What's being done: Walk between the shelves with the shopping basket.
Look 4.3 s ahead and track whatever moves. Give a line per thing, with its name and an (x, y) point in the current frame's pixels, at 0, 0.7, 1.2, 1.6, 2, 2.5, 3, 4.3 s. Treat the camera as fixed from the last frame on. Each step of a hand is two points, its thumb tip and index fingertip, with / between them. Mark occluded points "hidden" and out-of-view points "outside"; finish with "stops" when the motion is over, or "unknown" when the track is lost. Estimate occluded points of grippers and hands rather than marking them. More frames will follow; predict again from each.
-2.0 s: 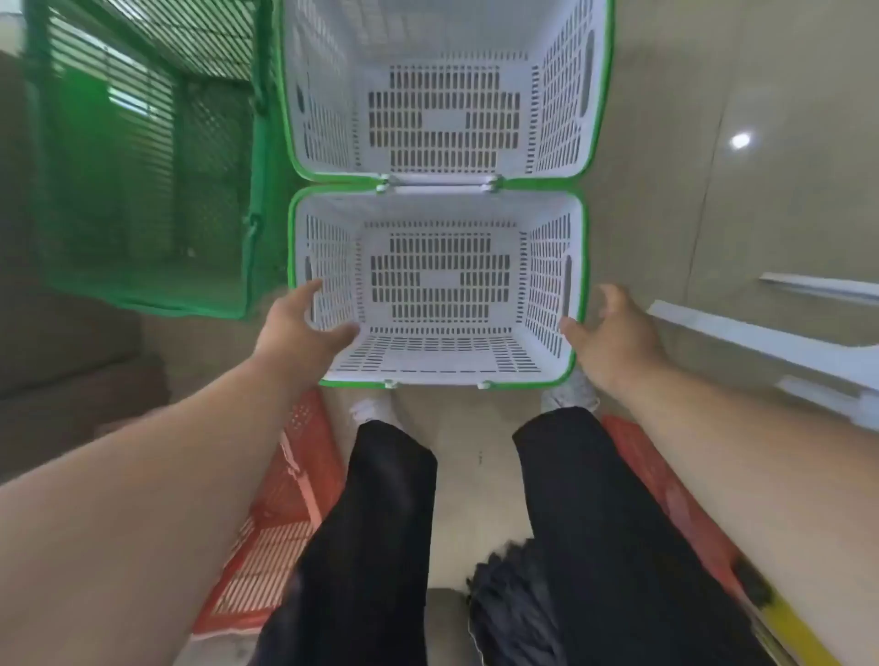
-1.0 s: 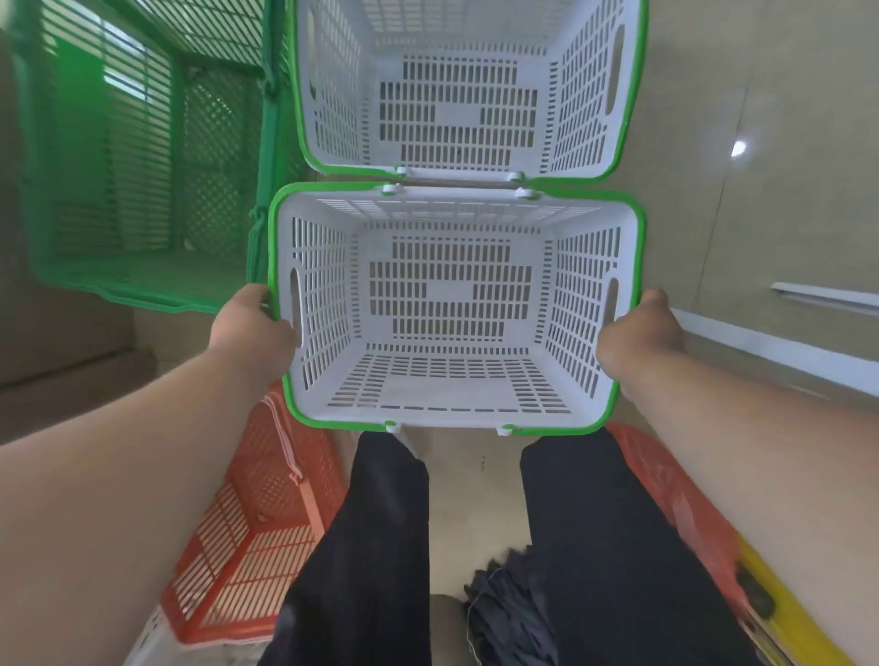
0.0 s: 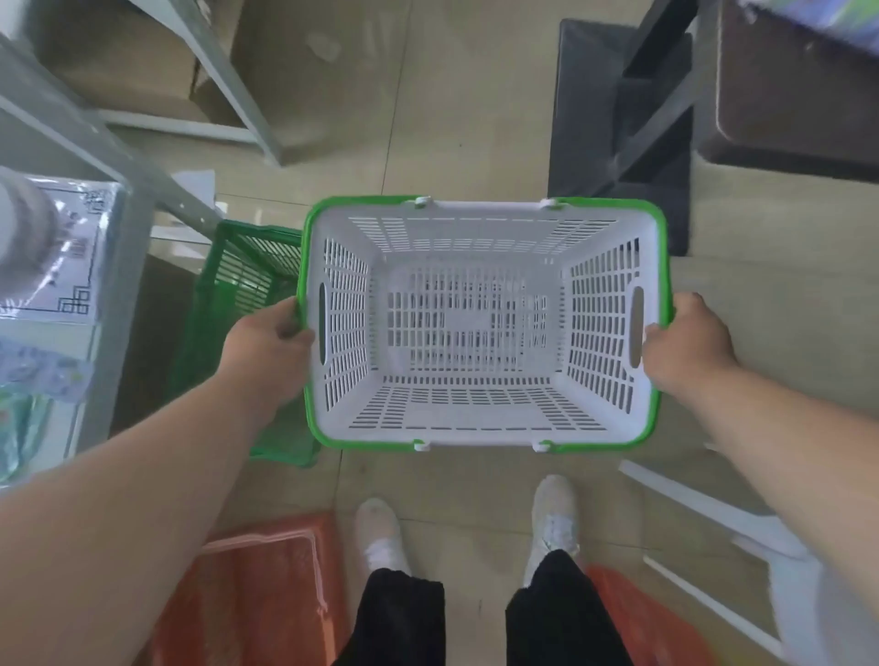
white shopping basket with green handles: (481, 323) (485, 281) (480, 304) (483, 307) (483, 306) (486, 300) (382, 261) (198, 335)
left hand: (308, 327)/(327, 304) (341, 284)/(350, 275) (365, 307)/(370, 302) (377, 306)/(374, 309) (384, 314)/(379, 316) (363, 320)/(359, 323) (219, 339)/(210, 343) (188, 472)/(183, 470)
right hand: (658, 325)/(664, 317) (611, 282)/(618, 273) (585, 313)/(591, 305) (581, 319)/(591, 306) (581, 316)/(597, 298) (609, 297)/(619, 285) (554, 208)/(558, 184) (235, 198)/(217, 178)

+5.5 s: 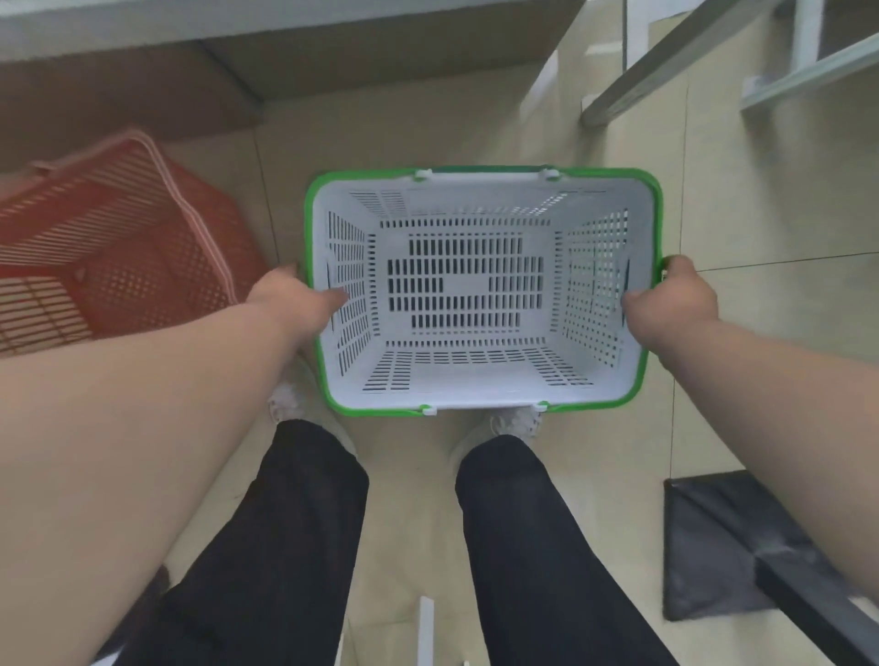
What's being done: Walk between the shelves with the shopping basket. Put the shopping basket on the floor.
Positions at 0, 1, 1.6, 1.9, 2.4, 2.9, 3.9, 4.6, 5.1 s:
white shopping basket with green handles: (479, 288) (441, 301) (175, 295) outside outside outside outside outside outside
left hand: (346, 286)/(320, 281) (232, 317)/(241, 297) outside outside outside outside outside outside outside
right hand: (636, 290)/(654, 280) (671, 299)/(697, 277) (540, 257)/(575, 226) (281, 238)/(322, 190) outside (72, 272)/(93, 241) (91, 252)/(85, 232) outside outside

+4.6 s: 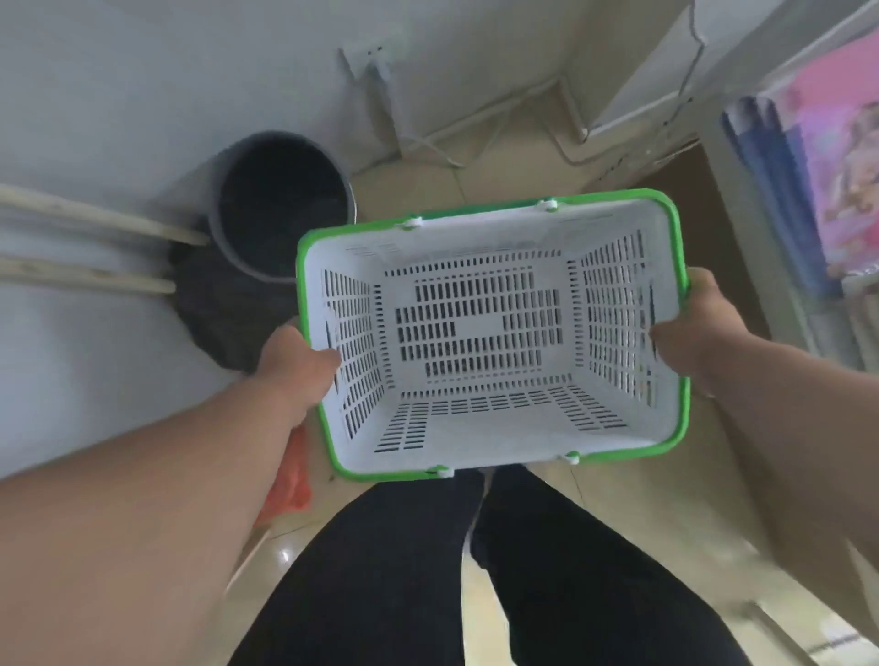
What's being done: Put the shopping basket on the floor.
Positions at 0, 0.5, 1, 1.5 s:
white shopping basket with green handles: (493, 331) (489, 250) (487, 181) (486, 175)
left hand: (330, 357)/(334, 338) (354, 303)/(359, 294) (376, 225)/(368, 220) (383, 212)/(374, 210)
right hand: (665, 326)/(665, 289) (636, 193)/(642, 173) unknown

